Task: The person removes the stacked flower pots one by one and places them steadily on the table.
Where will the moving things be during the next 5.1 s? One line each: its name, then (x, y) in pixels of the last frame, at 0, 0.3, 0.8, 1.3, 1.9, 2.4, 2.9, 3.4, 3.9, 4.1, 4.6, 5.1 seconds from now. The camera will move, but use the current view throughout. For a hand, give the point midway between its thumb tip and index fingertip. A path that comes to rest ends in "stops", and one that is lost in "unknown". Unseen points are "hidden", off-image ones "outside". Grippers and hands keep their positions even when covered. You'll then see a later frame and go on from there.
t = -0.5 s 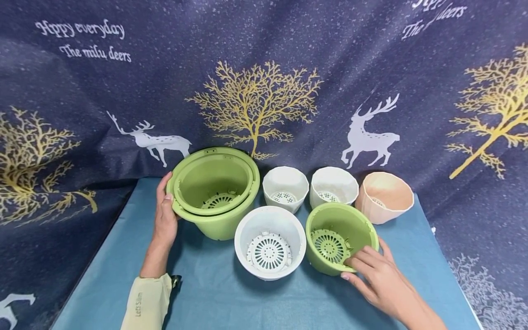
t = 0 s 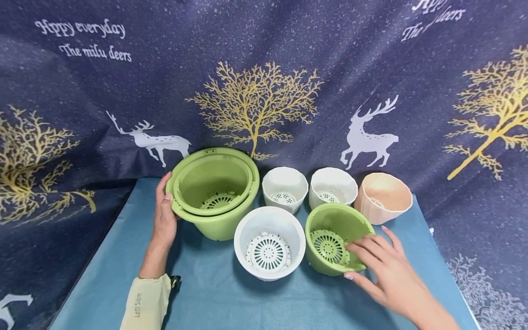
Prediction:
right hand: (345, 261) (344, 251) (342, 242) (328, 231) (302, 225) (286, 218) (269, 214) (252, 206) (242, 207) (240, 206) (235, 206) (229, 208)

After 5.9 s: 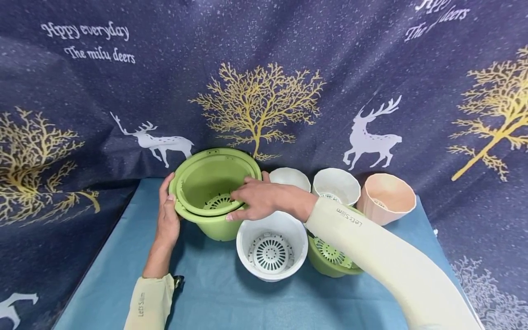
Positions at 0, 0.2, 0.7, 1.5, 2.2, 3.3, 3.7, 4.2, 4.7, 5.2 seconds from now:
medium green plastic flower pot: (217, 187) (217, 187) (217, 187) (217, 187) (218, 184) (217, 181) (213, 180) (213, 178) (215, 175) (213, 170)
right hand: (227, 208) (227, 206) (227, 209) (232, 211) (233, 210) (232, 204) (229, 205) (230, 199) (231, 191) (231, 186)

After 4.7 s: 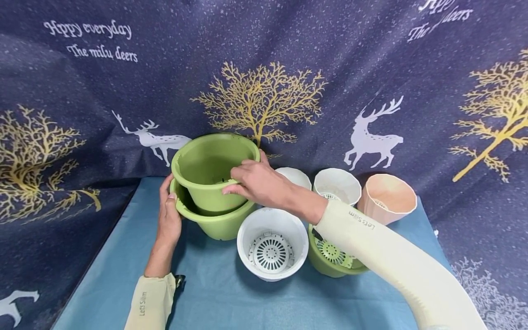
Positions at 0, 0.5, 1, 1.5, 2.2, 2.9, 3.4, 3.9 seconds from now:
medium green plastic flower pot: (216, 174) (215, 169) (217, 160) (221, 152) (242, 146) (283, 145) (331, 146) (361, 151)
right hand: (232, 190) (232, 185) (239, 177) (250, 174) (275, 179) (313, 187) (356, 193) (387, 202)

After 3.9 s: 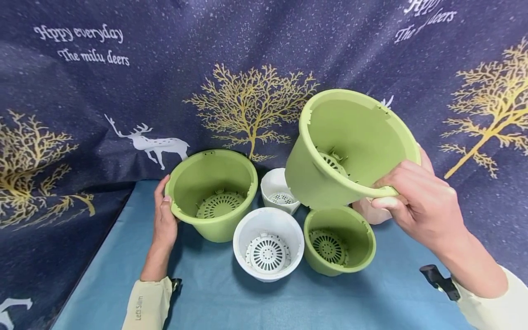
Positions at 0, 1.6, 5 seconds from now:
medium green plastic flower pot: (351, 149) (403, 167) (446, 245)
right hand: (377, 199) (429, 220) (455, 295)

